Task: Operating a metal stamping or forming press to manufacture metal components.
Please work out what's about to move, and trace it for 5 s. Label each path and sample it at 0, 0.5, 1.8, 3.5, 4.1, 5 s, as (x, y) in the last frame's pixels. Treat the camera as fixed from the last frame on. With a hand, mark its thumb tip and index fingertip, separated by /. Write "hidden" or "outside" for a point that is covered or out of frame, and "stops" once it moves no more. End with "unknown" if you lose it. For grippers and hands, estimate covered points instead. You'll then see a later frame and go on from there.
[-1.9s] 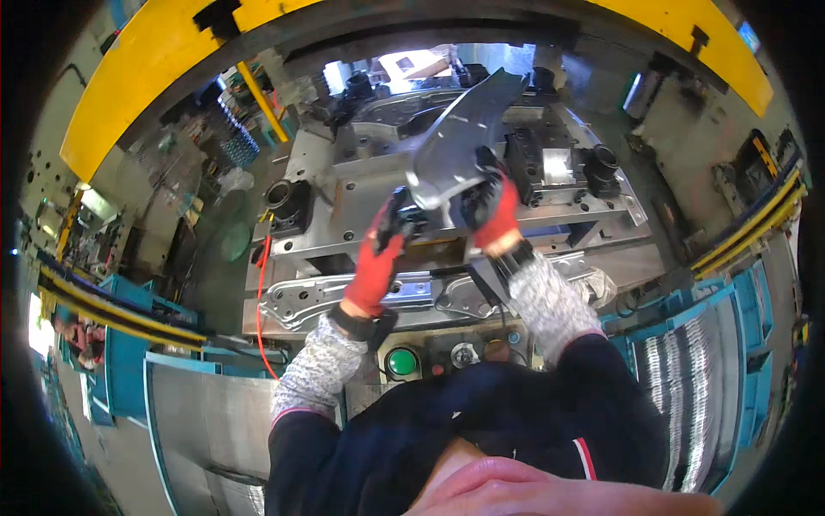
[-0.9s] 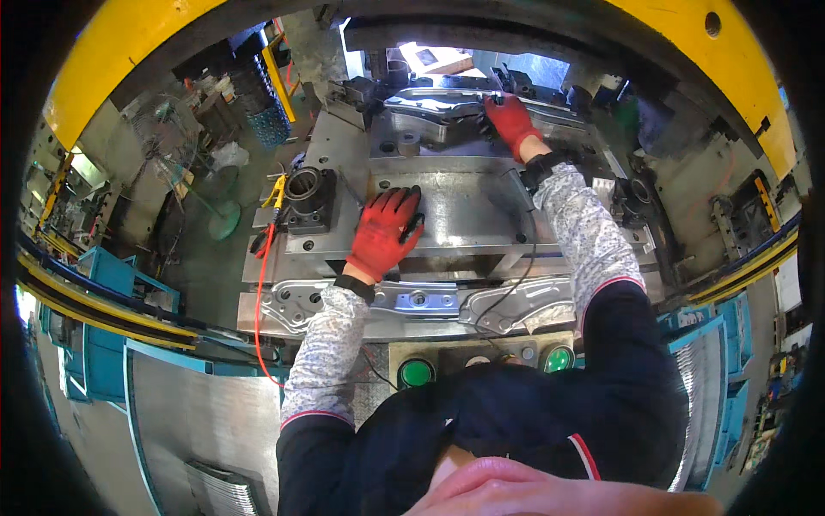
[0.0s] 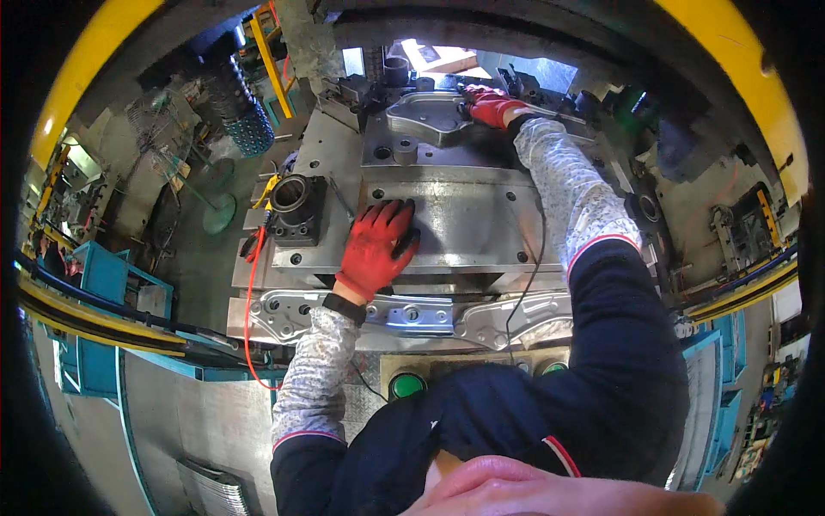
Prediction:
long stamped metal panel: (477, 114) (510, 117) stops
long stamped metal panel: (535, 316) (535, 316) (535, 316) (606, 352) (574, 309) (462, 262)
left hand: (413, 244)/(411, 206) (388, 250)/(388, 219) (407, 376)/(379, 359) (509, 339)/(514, 314) (439, 358)/(443, 332) (379, 374)/(379, 352)
right hand: (465, 107)/(465, 88) (494, 323)/(484, 290) (547, 345)/(544, 338) (557, 383)/(569, 361) (601, 348)/(602, 325) (483, 291)/(484, 279)

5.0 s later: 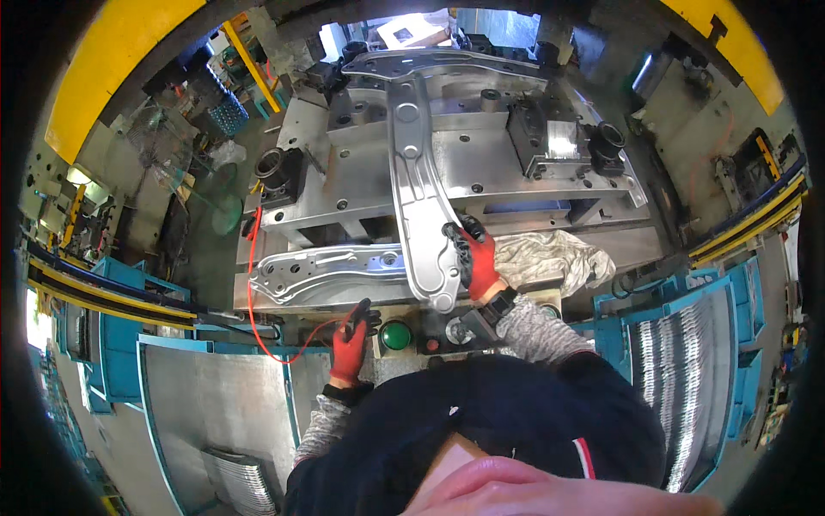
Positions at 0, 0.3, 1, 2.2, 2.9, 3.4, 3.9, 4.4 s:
long stamped metal panel: (438, 62) (438, 62) (465, 45) (330, 261) (351, 254) (340, 253) stops
long stamped metal panel: (421, 200) (421, 188) (465, 192) (499, 219) (495, 217) (463, 158) (484, 125) (440, 81)
left hand: (365, 321)/(364, 300) (341, 241)/(334, 215) (394, 49)/(415, 33) (271, 305)/(279, 275) (273, 282)/(278, 254) (447, 232)/(444, 198) (437, 179)/(439, 154) (356, 179)/(349, 155)
right hand: (451, 229)/(452, 219) (445, 221)/(446, 210) (500, 248)/(502, 231) (538, 250)/(535, 234) (526, 254)/(527, 238) (494, 196)/(492, 179) (504, 154)/(494, 149) (458, 108)/(458, 86)

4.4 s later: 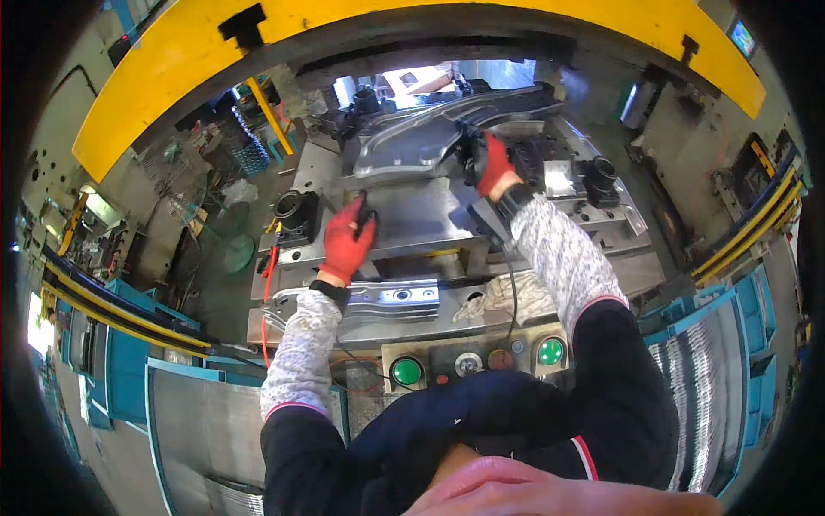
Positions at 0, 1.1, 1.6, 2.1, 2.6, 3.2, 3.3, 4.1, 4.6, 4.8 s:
left hand: (369, 224)/(362, 201) (381, 237)/(374, 211) (377, 240)/(371, 212) (380, 239)/(373, 209) (381, 240)/(374, 211) (380, 235)/(373, 209) (384, 232)/(378, 205) (409, 373)/(395, 360) (408, 374)/(389, 359) unknown
right hand: (463, 156)/(462, 135) (412, 138)/(414, 109) (423, 142)/(419, 127) (420, 137)/(421, 123) (390, 127)/(394, 112) (407, 154)/(397, 135) (488, 216)/(457, 187) (562, 360)/(560, 356) (559, 361)/(563, 360) (565, 356)/(567, 355)

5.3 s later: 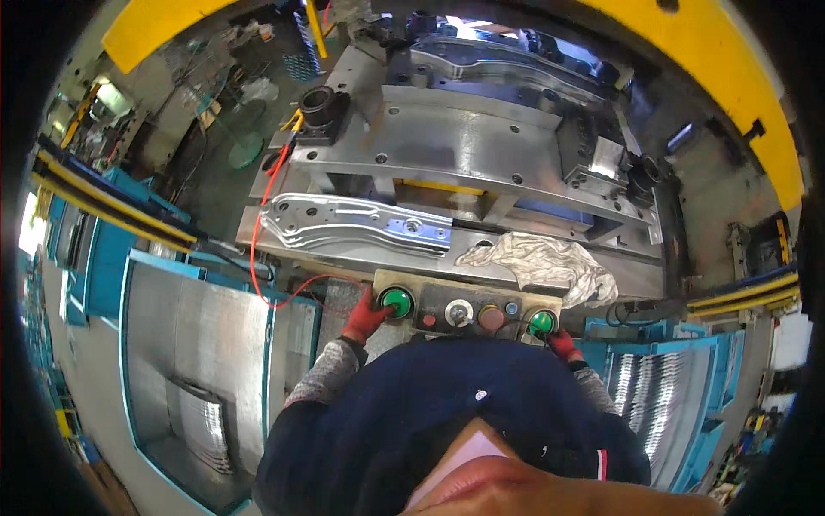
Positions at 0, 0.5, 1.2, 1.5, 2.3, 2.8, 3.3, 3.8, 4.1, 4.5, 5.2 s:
long stamped metal panel: (365, 214) (365, 214) (365, 214) (353, 219) (372, 260) (384, 297) (325, 341) (228, 382) (215, 388) (211, 375) (188, 370)
stack of pierced metal panels: (362, 228) (362, 228) (362, 228) (355, 230) (376, 267) (385, 295) (323, 337) (241, 383) (228, 391) (226, 382) (204, 377)
left hand: (392, 308)/(378, 283) (331, 300)/(319, 287) (271, 188)/(269, 189) (289, 196)/(303, 203) (315, 256)/(327, 254) (340, 302)/(357, 295) (290, 374)/(292, 354) (233, 430)/(225, 411) (218, 417)/(219, 412) (223, 402)/(223, 401) (213, 397)/(197, 395)
right hand: (543, 333)/(545, 329) (576, 316)/(579, 306) (390, 277)/(380, 265) (340, 235)/(329, 240) (356, 290)/(384, 265) (383, 329)/(392, 315) (352, 359)/(347, 351) (264, 398)/(263, 395) (240, 386)/(239, 388) (228, 370)/(231, 374) (206, 369)/(203, 359)

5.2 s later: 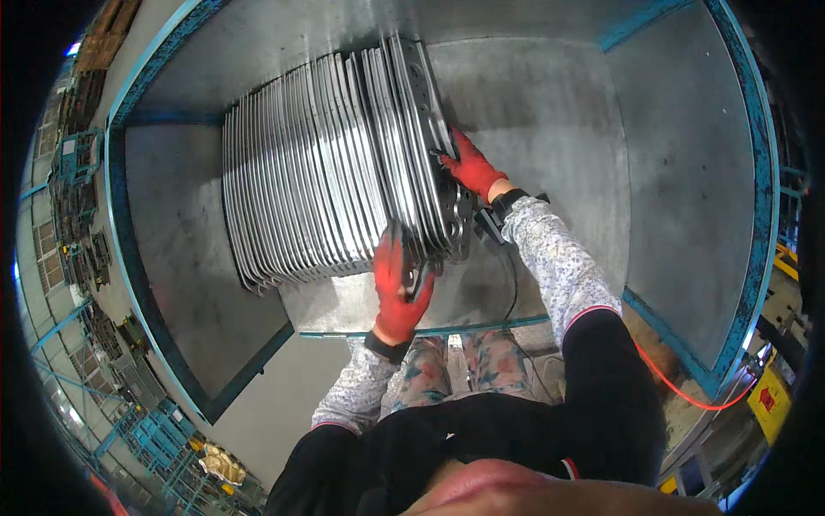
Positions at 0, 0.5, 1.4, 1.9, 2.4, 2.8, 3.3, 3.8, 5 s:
stack of pierced metal panels: (412, 148) (415, 162) (410, 157) (392, 175) stops
left hand: (424, 277)/(403, 240) (411, 283)/(420, 264) (417, 256)/(431, 240) (389, 288)/(415, 276) (422, 332)/(425, 299) (427, 352)/(439, 325) (472, 436)/(490, 421) (486, 505)/(494, 500) outside
right hand: (440, 157)/(449, 129) (459, 128)/(452, 127) (445, 139)/(444, 124) (490, 199)/(489, 181) (506, 420)/(510, 415) (453, 457)/(446, 451) (398, 470)/(392, 463) outside outside/(456, 514)

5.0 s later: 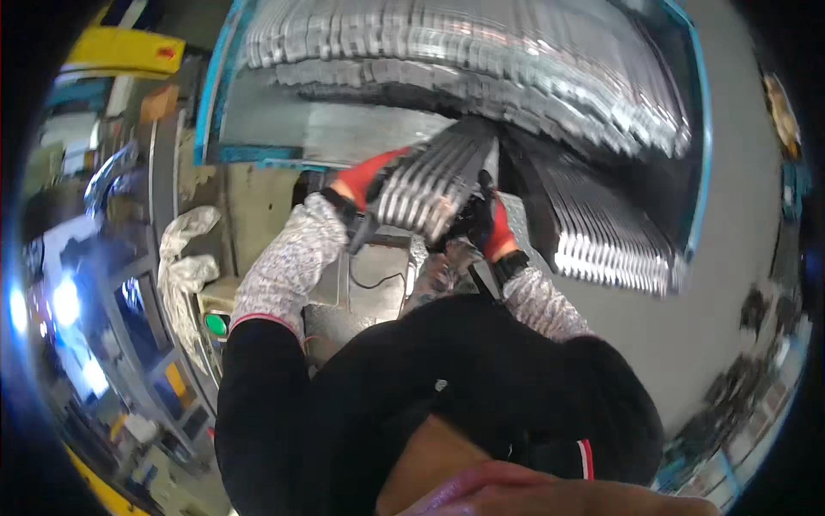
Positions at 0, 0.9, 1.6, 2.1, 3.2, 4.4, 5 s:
stack of stamped metal panels: (436, 181) (356, 266) (166, 375) (158, 353) (157, 362) stops
long stamped metal panel: hidden hidden hidden (167, 324) (175, 303) (167, 392) (163, 415)
left hand: (403, 160)/(422, 156) (322, 321)/(310, 265) (173, 371)/(165, 357) (198, 362)/(185, 349) (209, 388)/(194, 390) (203, 427)/(198, 412) (191, 431)/(186, 421)
right hand: (487, 181)/(464, 186) (429, 216)/(411, 208) (184, 320)/(167, 308) (172, 316)/(158, 313) (183, 294)/(153, 290) (152, 377)/(141, 387) (148, 399)/(143, 416)

